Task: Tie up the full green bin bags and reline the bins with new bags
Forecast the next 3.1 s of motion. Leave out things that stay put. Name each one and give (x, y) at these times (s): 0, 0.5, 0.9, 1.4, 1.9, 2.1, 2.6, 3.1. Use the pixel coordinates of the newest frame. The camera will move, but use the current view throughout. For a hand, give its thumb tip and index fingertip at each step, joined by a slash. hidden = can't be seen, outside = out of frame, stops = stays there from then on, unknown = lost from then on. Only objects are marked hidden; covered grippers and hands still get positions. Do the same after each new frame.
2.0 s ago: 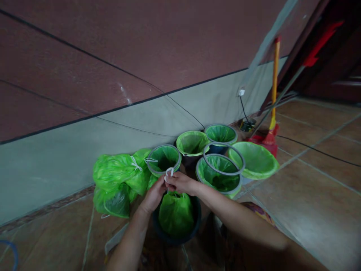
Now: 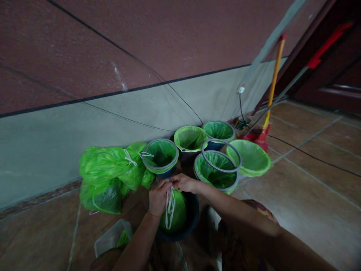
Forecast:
left hand: (169, 186)/(173, 187) (166, 184)/(169, 186) (165, 185)/(164, 191) (168, 179)/(166, 186) (173, 182)/(173, 185) (171, 182)/(169, 183) (168, 186)/(170, 186) (171, 185)/(171, 187)
right hand: (172, 189)/(168, 189) (179, 179)/(177, 179) (173, 175)/(173, 181) (167, 183)/(174, 188) (171, 184)/(167, 186) (173, 184)/(171, 186) (175, 186)/(171, 188) (174, 186)/(172, 190)

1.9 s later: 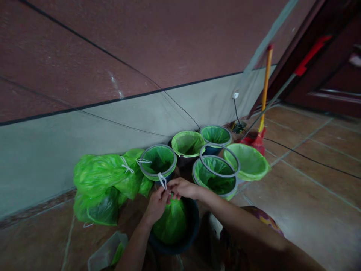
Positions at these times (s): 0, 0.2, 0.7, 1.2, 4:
full green bin bag with white drawstring: (171, 221) (170, 220) (172, 221) (173, 222) (83, 225)
right hand: (169, 191)/(165, 194) (171, 192)/(169, 194) (174, 193)/(170, 195) (173, 194)/(171, 198) (73, 222)/(76, 221)

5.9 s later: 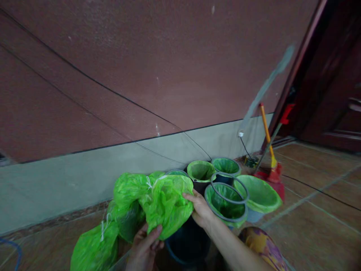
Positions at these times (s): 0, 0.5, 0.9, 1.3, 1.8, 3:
empty green bin bag: (168, 205) (176, 210) (176, 232) (171, 267) (193, 250) (187, 248)
left hand: (161, 226)/(157, 221) (123, 233)/(119, 231) (143, 227)/(140, 216) (159, 229)/(162, 215) (173, 234)/(174, 231) (175, 240)/(174, 230)
right hand: (183, 193)/(183, 188) (227, 188)/(225, 184) (207, 223)/(202, 206) (177, 259)/(175, 252) (212, 204)/(205, 199) (209, 189)/(204, 183)

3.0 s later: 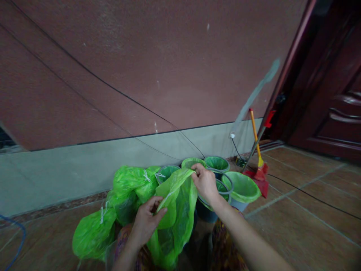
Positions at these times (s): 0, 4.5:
empty green bin bag: (174, 216) (146, 261)
left hand: (165, 208)/(165, 203) outside/(81, 262)
right hand: (194, 173)/(191, 170) (177, 214)/(176, 211)

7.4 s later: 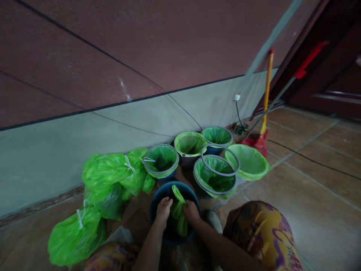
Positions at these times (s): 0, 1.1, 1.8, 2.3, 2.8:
left hand: (171, 199)/(170, 198) (179, 207)/(178, 211) unknown
right hand: (182, 206)/(181, 207) (184, 226)/(182, 221) unknown

